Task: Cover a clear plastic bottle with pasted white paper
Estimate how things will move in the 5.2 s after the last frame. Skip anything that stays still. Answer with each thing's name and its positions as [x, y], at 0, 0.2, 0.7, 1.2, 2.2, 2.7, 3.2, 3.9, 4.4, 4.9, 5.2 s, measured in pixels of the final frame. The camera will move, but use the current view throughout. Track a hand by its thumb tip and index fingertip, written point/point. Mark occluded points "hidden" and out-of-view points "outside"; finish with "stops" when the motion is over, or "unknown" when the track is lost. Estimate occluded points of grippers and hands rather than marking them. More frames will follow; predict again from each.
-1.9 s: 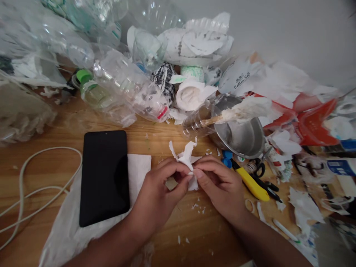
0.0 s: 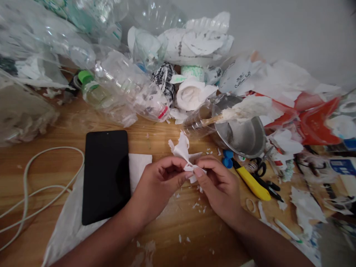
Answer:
large torn white paper sheet: [185, 156] [186, 156] [185, 156] [188, 160] [187, 155] [196, 197] [187, 177] outside [201, 210] outside [151, 238]
small white paper scrap: hidden hidden hidden hidden [187, 172] [166, 152] [171, 149] [186, 179] [181, 171] stops
left hand: [199, 179]/[191, 170] [202, 185]/[191, 172] [194, 170]/[184, 160] [200, 179]/[189, 167] [194, 167]/[194, 179] [168, 151]/[174, 148] [172, 152]/[175, 143] [185, 172]/[189, 175] [190, 230]/[182, 197] outside [158, 244]/[170, 222]
right hand: [196, 169]/[195, 172] [196, 169]/[194, 173] [193, 167]/[192, 166] [196, 168]/[191, 168] [196, 167]/[199, 150] [204, 171]/[194, 171] [188, 231]/[183, 220] [225, 232]/[217, 231] [214, 196]/[208, 199] unknown

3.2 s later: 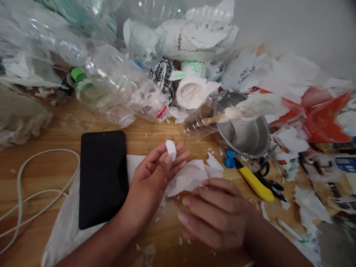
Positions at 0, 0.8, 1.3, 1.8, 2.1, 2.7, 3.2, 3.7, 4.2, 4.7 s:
large torn white paper sheet: [188, 177] outside [202, 212] outside [152, 240] [153, 255] stops
small white paper scrap: [171, 150] [186, 180] [182, 172] stops
paste brush with paper-wrapped handle: [232, 113] [232, 113] [232, 113] [232, 113] [232, 113] [284, 98] [244, 215] [228, 200] [224, 186] [235, 183]
left hand: [172, 153]/[174, 144] [186, 174]/[190, 177] [191, 236]/[182, 200] outside [157, 250]/[170, 226] [159, 190]/[178, 171] [160, 189]/[173, 168] [160, 188]/[174, 168] [161, 189]/[173, 169] [163, 189]/[171, 171]
right hand: [188, 236]/[184, 224] [227, 238]/[219, 237] [216, 200]/[209, 202] unknown

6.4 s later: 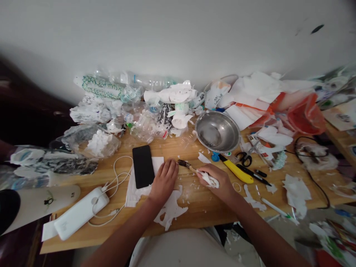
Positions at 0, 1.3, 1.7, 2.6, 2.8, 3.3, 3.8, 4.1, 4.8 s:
large torn white paper sheet: [172, 208] [172, 208] [165, 202] [173, 203] [174, 194] [193, 190] [207, 188] stops
paste brush with paper-wrapped handle: [200, 175] hidden [205, 131] [178, 150] [178, 150] [176, 164] [178, 161] [187, 140] [192, 132]
clear ribbed plastic cup: [189, 139] [189, 139] [189, 139] [189, 139] [189, 139] [182, 160] [178, 152] [177, 144] [179, 140]
left hand: [172, 174]/[178, 164] [169, 191]/[176, 181] [153, 207]/[147, 196] [165, 200]/[161, 205] [161, 188]/[156, 184] [173, 171]/[176, 158] [172, 149]/[178, 141] [176, 139]/[177, 136] [177, 137]/[178, 133]

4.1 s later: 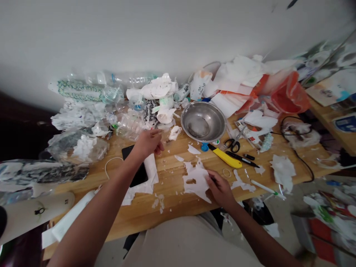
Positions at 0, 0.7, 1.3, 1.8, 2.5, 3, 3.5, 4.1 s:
large torn white paper sheet: [197, 179] [192, 178] [192, 178] [192, 182] [175, 205] [178, 181] [180, 184] [182, 176]
paste brush with paper-wrapped handle: [173, 135] [173, 126] [175, 130] stops
clear ribbed plastic cup: [165, 140] [164, 136] [167, 136] [168, 132] stops
left hand: [161, 135]/[164, 132] [161, 133]/[164, 129] [164, 130]/[162, 127] [180, 175]/[175, 163] [175, 191]/[173, 188] [167, 182]/[169, 170] [175, 189]/[175, 170] [167, 180]/[166, 164]
right hand: [206, 176]/[203, 173] [169, 126]/[172, 124] [186, 142]/[189, 138] [196, 173]/[196, 167] [183, 195]/[179, 182] [186, 178]/[183, 175] unknown

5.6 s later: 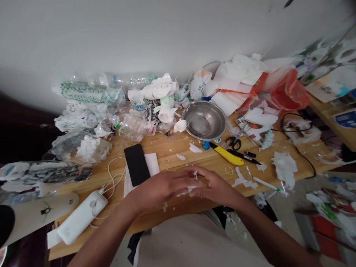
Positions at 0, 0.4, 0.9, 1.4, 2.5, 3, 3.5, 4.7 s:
large torn white paper sheet: [191, 187] [181, 164] [182, 160] [177, 157] [178, 161] [173, 161] [175, 155] [172, 152]
left hand: [185, 188]/[199, 180] [176, 156]/[174, 143] [174, 152]/[174, 146] [173, 167]/[180, 159] unknown
right hand: [189, 191]/[187, 168] [185, 160]/[186, 161] [186, 155]/[189, 149] [187, 169]/[177, 156] [180, 158]/[182, 156] [178, 159]/[183, 160] [175, 159]/[180, 157] [172, 159]/[176, 149]

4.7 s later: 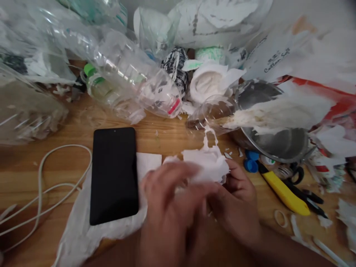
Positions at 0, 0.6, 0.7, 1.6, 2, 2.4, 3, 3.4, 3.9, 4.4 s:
large torn white paper sheet: [205, 165] [205, 175] [206, 175] [202, 179] [201, 185] [202, 185] [202, 178] [202, 179] [199, 177] [197, 178]
left hand: [192, 199]/[198, 181] [217, 191]/[188, 155] [217, 194]/[188, 153] [215, 184]/[202, 172] [213, 185]/[197, 164] [213, 180]/[199, 166] [209, 171]/[198, 157] [209, 171]/[201, 157] [206, 169]/[200, 157] [208, 176]/[197, 156]
right hand: [204, 182]/[213, 161] [208, 190]/[227, 164] [212, 191]/[229, 164] [208, 178]/[211, 164] [204, 180]/[207, 162] [206, 179]/[216, 148] [206, 173]/[213, 149] [208, 178]/[213, 150] [212, 167]/[212, 153] [213, 164]/[213, 151]

